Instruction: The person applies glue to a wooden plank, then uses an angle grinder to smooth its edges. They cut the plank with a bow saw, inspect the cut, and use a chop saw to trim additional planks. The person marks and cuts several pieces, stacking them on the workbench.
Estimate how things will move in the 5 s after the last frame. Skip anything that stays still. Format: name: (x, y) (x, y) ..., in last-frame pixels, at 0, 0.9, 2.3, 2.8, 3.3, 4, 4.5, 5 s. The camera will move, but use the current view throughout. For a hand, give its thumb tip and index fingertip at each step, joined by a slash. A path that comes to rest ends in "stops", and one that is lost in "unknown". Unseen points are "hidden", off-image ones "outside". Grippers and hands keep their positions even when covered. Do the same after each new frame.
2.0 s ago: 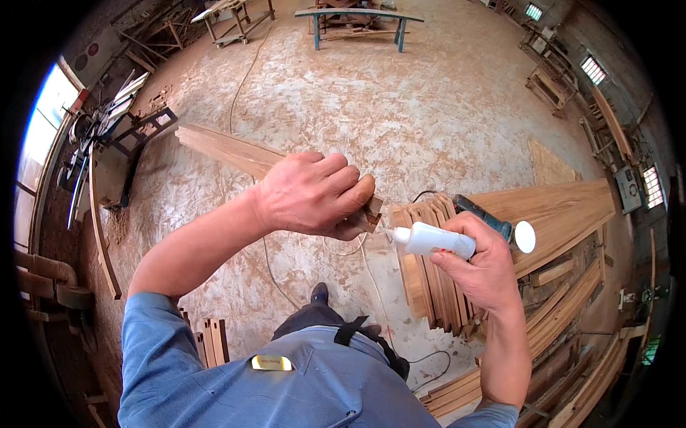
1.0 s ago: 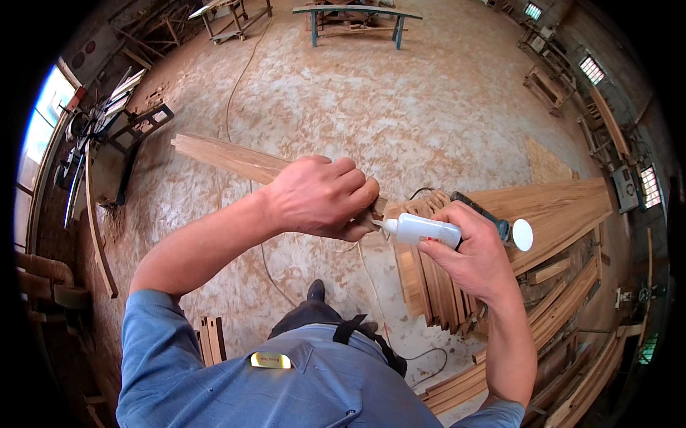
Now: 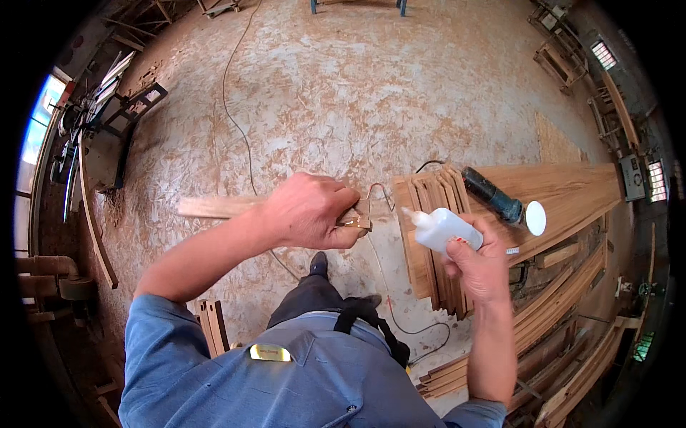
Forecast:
short wooden plank with mitred end: (247, 209) (246, 244) (314, 252) (305, 257) (299, 255) (301, 253) (297, 252) (287, 248)
white glue bottle: (446, 232) (445, 274) (327, 273) (394, 249) (374, 230) (375, 227) (377, 224) (371, 220)
left hand: (351, 228)/(341, 206) (350, 226)/(336, 212) (314, 247)/(311, 269) (299, 249)/(300, 273) (292, 251)/(292, 274) (294, 248)/(293, 271) (289, 248)/(291, 269) (281, 261)/(287, 258)
right hand: (442, 240)/(444, 227) (423, 283)/(430, 264) (315, 287)/(311, 270) (385, 259)/(391, 251) (370, 240)/(378, 239) (372, 234)/(380, 236) (374, 230)/(382, 233) (371, 226)/(375, 227)

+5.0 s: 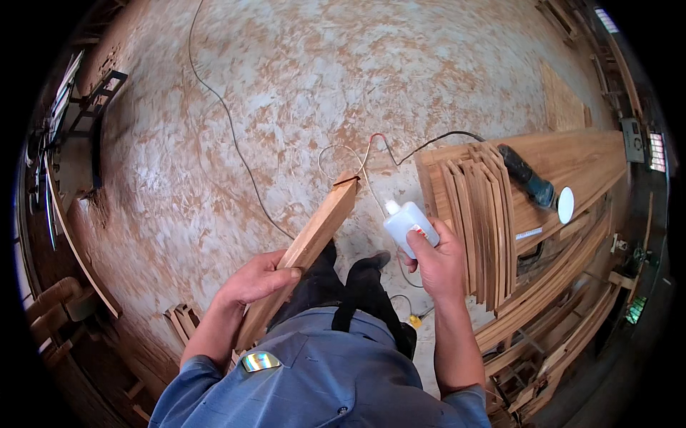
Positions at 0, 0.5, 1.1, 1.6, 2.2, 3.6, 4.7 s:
short wooden plank with mitred end: (302, 254) (298, 255) (295, 261) (277, 246) (256, 194) (284, 186) (194, 96)
white glue bottle: (409, 228) (396, 224) (380, 217) (368, 230) (544, 276) (533, 276) (533, 276)
left hand: (300, 274)/(302, 262) (276, 268)/(295, 270) (276, 266)/(297, 277) (263, 248)/(274, 257) (254, 194)/(248, 211) (294, 197)/(282, 184) (194, 112)/(182, 92)
right hand: (407, 230)/(409, 227) (389, 229)/(396, 224) (375, 226)/(386, 218) (372, 232)/(369, 219) (539, 282)/(549, 268) (528, 294)/(524, 294) (466, 119)/(468, 116)

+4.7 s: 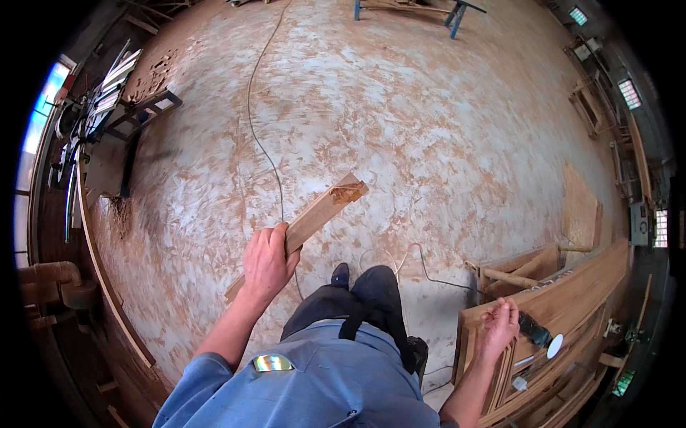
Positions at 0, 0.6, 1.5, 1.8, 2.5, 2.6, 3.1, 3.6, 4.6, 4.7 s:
short wooden plank with mitred end: (297, 233) (299, 178) (408, 68) (413, 67) (460, 80) (483, 93) (545, 156) (579, 238) (548, 292) (547, 291)
teal angle grinder with sanding disc: (535, 332) (535, 332) (535, 332) (535, 332) (535, 332) (535, 332) (523, 334) (526, 334) (565, 288) (567, 283)
left hand: (294, 249)/(284, 225) (299, 191)/(289, 178) (408, 76)/(402, 62) (418, 67)/(416, 76) (449, 83)/(460, 83) (475, 95)/(486, 93) (540, 148)/(548, 158) (584, 231)/(584, 242) (554, 290)/(550, 295) (553, 291)/(549, 296)
right hand: (506, 303)/(507, 297) (454, 234)/(451, 232) (480, 201)/(477, 202) (480, 211)/(478, 212) (520, 306)/(517, 311) (522, 325)/(515, 338) (519, 324)/(503, 339) (519, 321)/(505, 334) (563, 282)/(539, 288) (565, 277)/(542, 283)

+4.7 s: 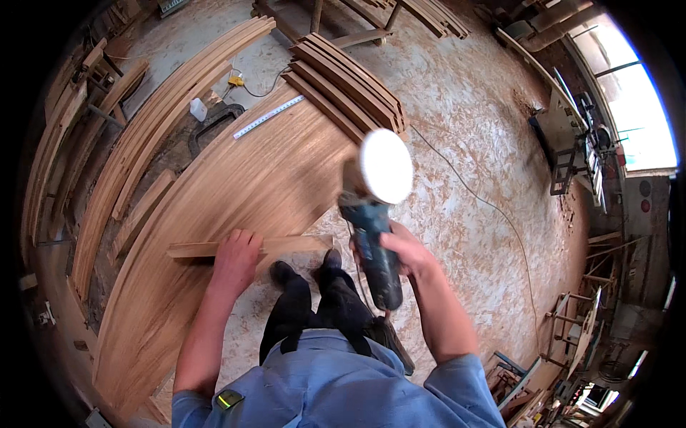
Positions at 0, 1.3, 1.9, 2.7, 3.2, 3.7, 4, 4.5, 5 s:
short wooden plank with mitred end: (262, 247) (248, 245) stops
teal angle grinder with sanding disc: (371, 232) (402, 281) (389, 283) (365, 293) (345, 293) (353, 297) (341, 292) stops
left hand: (252, 255)/(254, 243) (391, 322)/(396, 306) (376, 318)/(387, 309) (245, 256)/(243, 240) stops
right hand: (377, 239)/(353, 224) (433, 262)/(400, 257) (432, 261)/(392, 254) (350, 302)/(362, 291) (328, 305)/(350, 292) (332, 308)/(352, 296) (325, 304)/(347, 293) stops

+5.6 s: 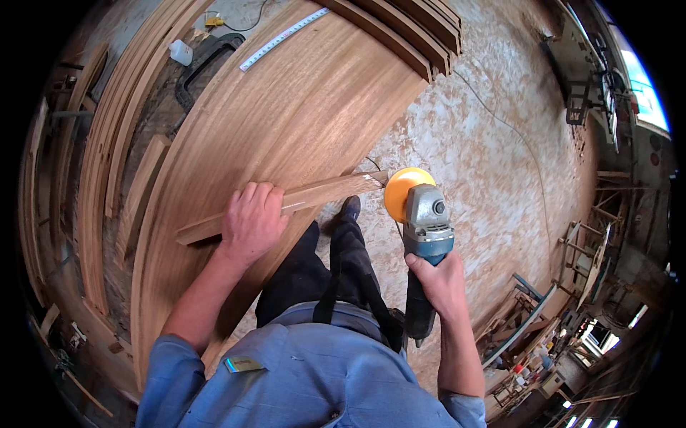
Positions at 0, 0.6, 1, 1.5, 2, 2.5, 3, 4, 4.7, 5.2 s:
teal angle grinder with sanding disc: (428, 247) (411, 247) (423, 246) (420, 244) (414, 246) (409, 244) (402, 243) (421, 251) (402, 248) (410, 246)
right hand: (402, 260)/(419, 241) (389, 262)/(411, 242) (398, 259)/(417, 242) (397, 258)/(416, 240) (393, 261)/(412, 238) (390, 259)/(411, 240) (387, 257)/(408, 237) (399, 266)/(420, 248) (384, 263)/(407, 244) (390, 264)/(412, 244)

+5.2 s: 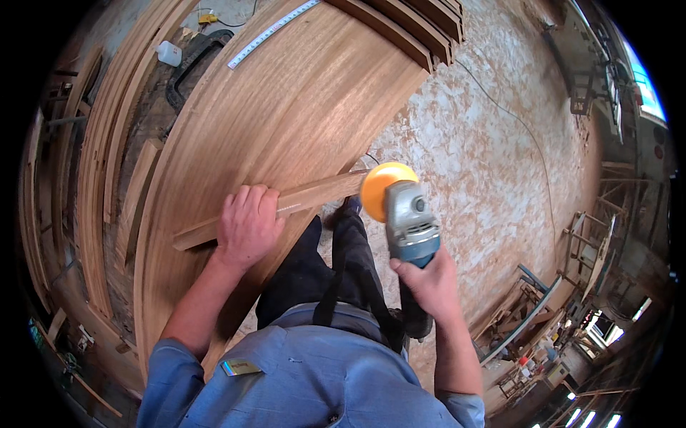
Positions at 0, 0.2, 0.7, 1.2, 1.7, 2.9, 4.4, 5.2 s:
teal angle grinder with sanding disc: (413, 245) (422, 250) (405, 254) (397, 258) (400, 260) (404, 258) (398, 264) (425, 255)
right hand: (392, 264)/(415, 242) (396, 266)/(418, 244) (385, 272)/(410, 248) (380, 275)/(405, 252) (382, 277)/(406, 253) (382, 275)/(408, 249) (377, 284)/(405, 257) (395, 272)/(420, 251)

